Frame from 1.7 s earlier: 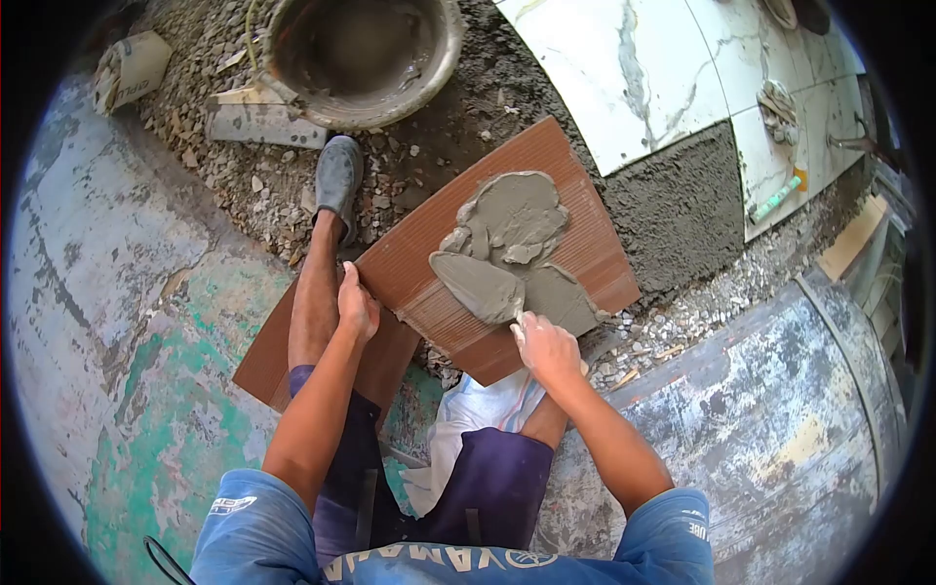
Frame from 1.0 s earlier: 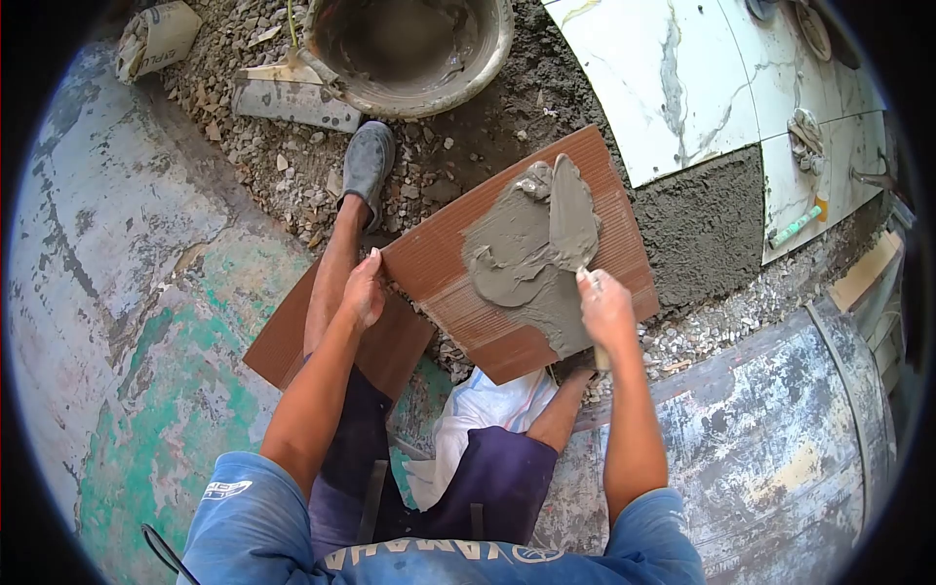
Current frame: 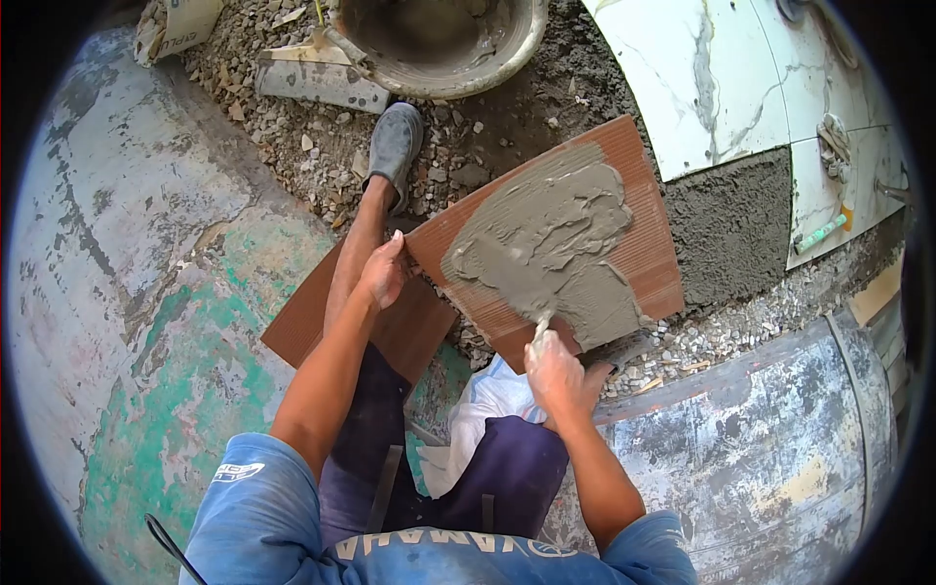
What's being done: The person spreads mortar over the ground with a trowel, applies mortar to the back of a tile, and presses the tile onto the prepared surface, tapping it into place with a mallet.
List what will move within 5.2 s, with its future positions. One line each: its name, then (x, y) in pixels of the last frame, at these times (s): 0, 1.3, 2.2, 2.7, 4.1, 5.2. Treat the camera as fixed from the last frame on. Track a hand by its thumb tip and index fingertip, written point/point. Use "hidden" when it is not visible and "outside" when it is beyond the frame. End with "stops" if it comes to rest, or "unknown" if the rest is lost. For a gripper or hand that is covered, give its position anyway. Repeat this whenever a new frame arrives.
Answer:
pointed trowel with wooden handle: (528, 295) (624, 242) (533, 295) (547, 313) (488, 279) (600, 265)
right hand: (528, 347)/(544, 343) (627, 281)/(627, 295) (545, 336)/(558, 335) (554, 344)/(558, 352) (488, 322)/(502, 325) (573, 291)/(571, 299)

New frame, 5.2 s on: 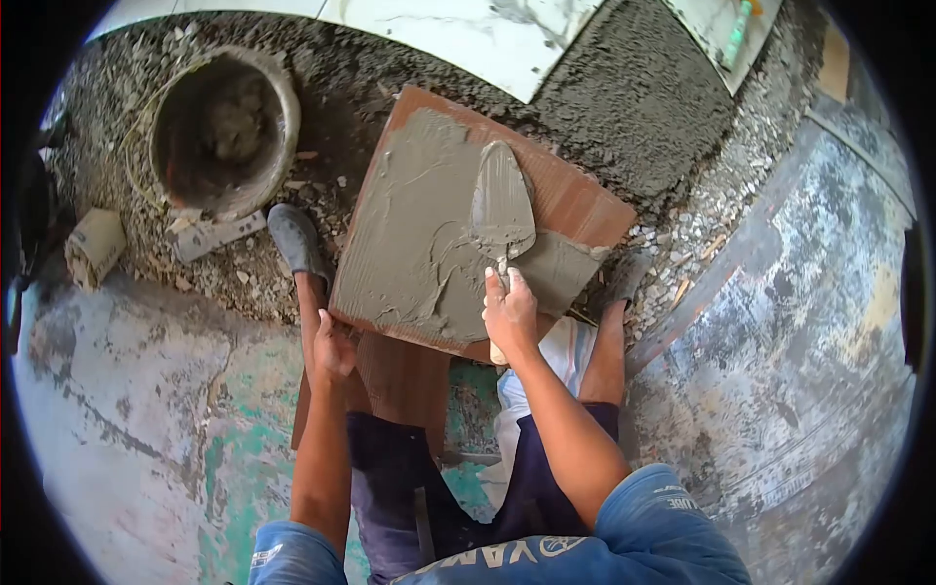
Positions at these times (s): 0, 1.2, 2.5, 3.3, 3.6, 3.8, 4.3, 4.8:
square white marble-pattern tile with red-brown back: (468, 231) (495, 227) (444, 237) (446, 239) (459, 236) (465, 235) (477, 235) (467, 240)
pointed trowel with wooden handle: (503, 230) (519, 227) (494, 323) (525, 334) (562, 281) (569, 287) (544, 320) (529, 346)
right hand: (488, 273)/(499, 279) (513, 265)/(504, 283) (531, 335)/(541, 322) (559, 355)/(568, 339) (581, 314)/(595, 311) (586, 322)/(595, 323) (565, 345)/(577, 337) (558, 370)/(564, 356)

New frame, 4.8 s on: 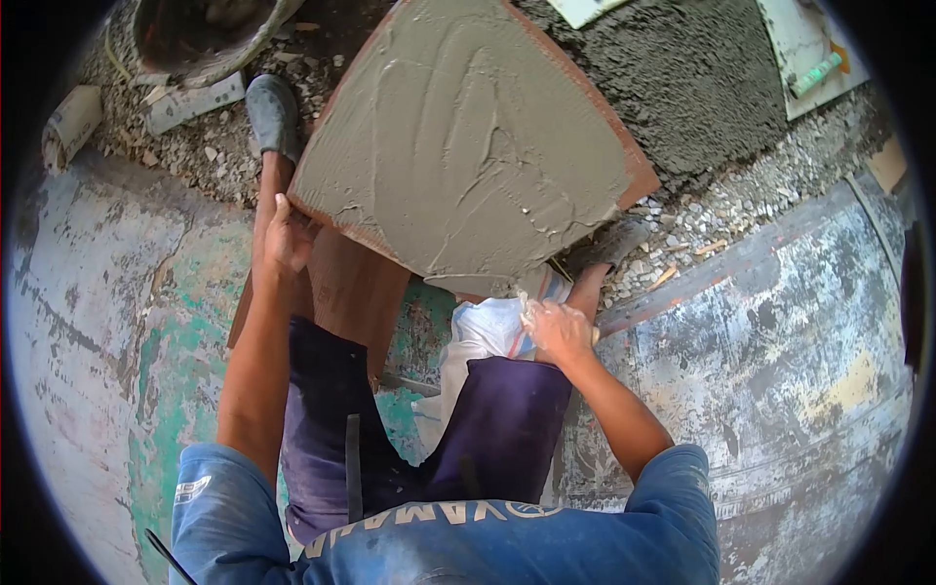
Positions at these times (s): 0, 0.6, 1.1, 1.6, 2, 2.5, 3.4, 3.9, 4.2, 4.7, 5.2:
square white marble-pattern tile with red-brown back: (465, 146) (420, 136) (466, 136) (499, 154) (445, 136) (353, 155) (339, 152) (494, 149) (513, 157) (514, 145) (521, 125)
pointed trowel with wooden handle: (500, 285) (393, 207) (533, 182) (641, 213) (660, 208) (227, 1) (361, 136) (579, 265) (529, 271) (539, 225) (512, 139)
left hand: (279, 192)/(301, 183) (277, 195)/(306, 187) (279, 194)/(307, 185) (280, 190)/(302, 180) (284, 194)/(311, 192) (281, 199)/(304, 198) (202, 87)/(233, 77) (275, 206)/(292, 195) stops
right hand: (525, 320)/(535, 307) (423, 247)/(444, 236) (528, 231)/(542, 236) (630, 258)/(634, 263) (662, 243)/(687, 247) (242, 35)/(268, 48) (376, 215)/(389, 243) (556, 301)/(541, 307) (500, 293)/(481, 300) (507, 241)/(487, 248) (481, 175)/(460, 190)

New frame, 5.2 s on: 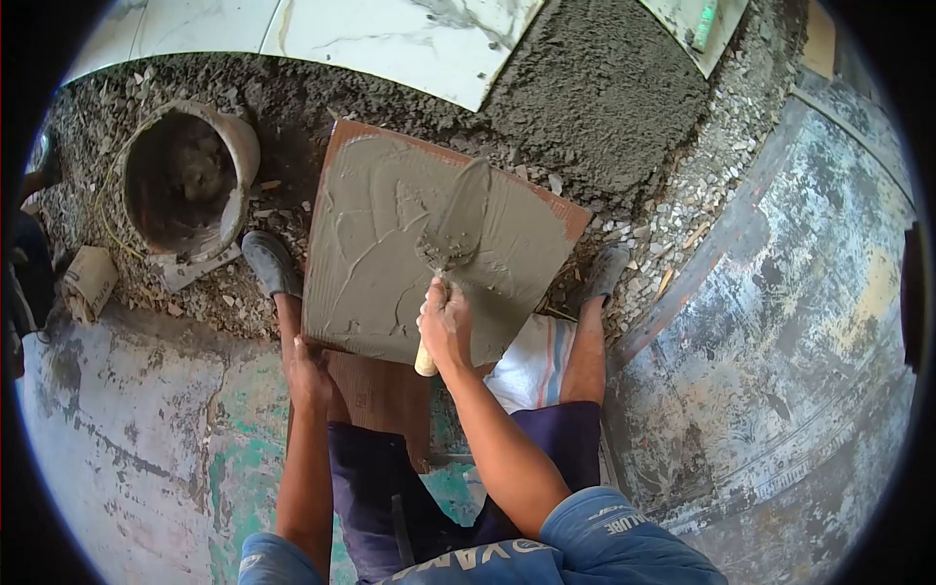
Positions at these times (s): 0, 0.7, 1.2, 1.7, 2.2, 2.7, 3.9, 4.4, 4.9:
square white marble-pattern tile with red-brown back: (434, 246) (392, 251) (369, 263) (375, 285) (382, 285) (393, 269) (438, 259) (416, 258) (401, 268)
pointed trowel with wooden handle: (452, 240) (387, 220) (370, 333) (449, 353) (493, 350) (423, 267) (563, 215) (433, 161) (394, 161)
right hand: (437, 280)/(428, 295) (405, 265)/(423, 273) (405, 357)/(424, 351) (492, 357)/(502, 344) (540, 346)/(544, 333) (465, 296)/(479, 284) (596, 235)/(609, 237) (479, 168)/(502, 162) (437, 168)/(473, 162)

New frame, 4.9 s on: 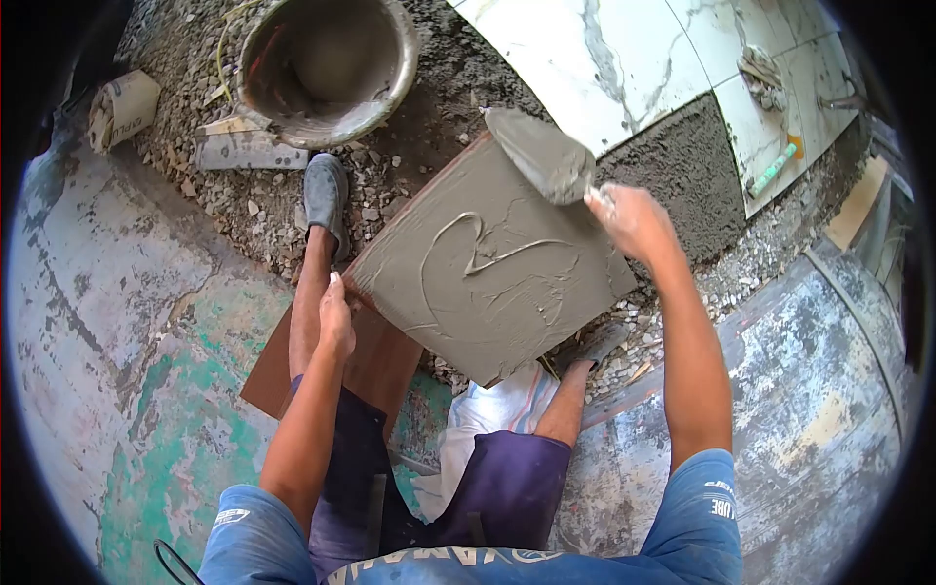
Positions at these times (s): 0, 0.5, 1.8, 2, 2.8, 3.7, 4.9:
square white marble-pattern tile with red-brown back: (490, 256) (483, 256) (486, 247) (486, 247) (511, 262) (469, 233) (508, 263)
pointed trowel with wooden handle: (560, 170) (547, 130) (386, 315) (363, 334) (602, 345) (315, 103) (315, 103)
left hand: (334, 274)/(354, 273) (331, 276)/(347, 272) (311, 239)/(338, 254) (305, 222)/(322, 231) (357, 253)/(354, 253) (348, 244)/(351, 229) (389, 233)/(392, 230)
right hand: (592, 194)/(607, 204) (551, 155)/(571, 174) (390, 359)/(405, 355) (375, 369)/(388, 365) (595, 365)/(583, 370) (251, 163)/(271, 132) (563, 348)/(554, 341)

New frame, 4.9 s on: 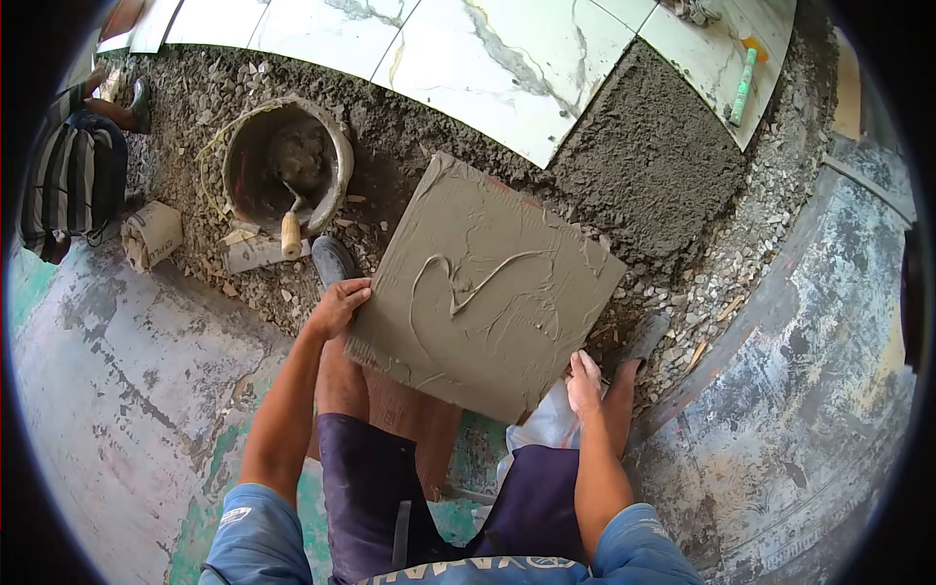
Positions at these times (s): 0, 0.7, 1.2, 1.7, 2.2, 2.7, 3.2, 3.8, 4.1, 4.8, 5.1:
square white marble-pattern tile with red-brown back: (483, 288) (481, 399) (474, 402) (446, 442) (519, 388) (514, 369) (623, 236) (705, 321) (731, 266) (676, 150) (674, 148)
left hand: (370, 291)/(377, 288) (346, 316)/(347, 314) (367, 269)/(354, 284) (361, 274)/(358, 285) (351, 288)/(343, 294) (344, 279)/(345, 281) (453, 156)/(444, 155) (622, 203)/(603, 205) (657, 154)/(635, 152) (620, 78)/(609, 79) (618, 79)/(606, 79)
right hand: (578, 354)/(571, 349) (612, 399)/(594, 405) (696, 356)/(695, 347) (557, 508)/(552, 496) (631, 427)/(633, 415) (605, 388)/(614, 373) (670, 331)/(663, 332) (744, 342)/(741, 338) (776, 337)/(771, 334) (721, 215)/(720, 218) (717, 213)/(714, 215)

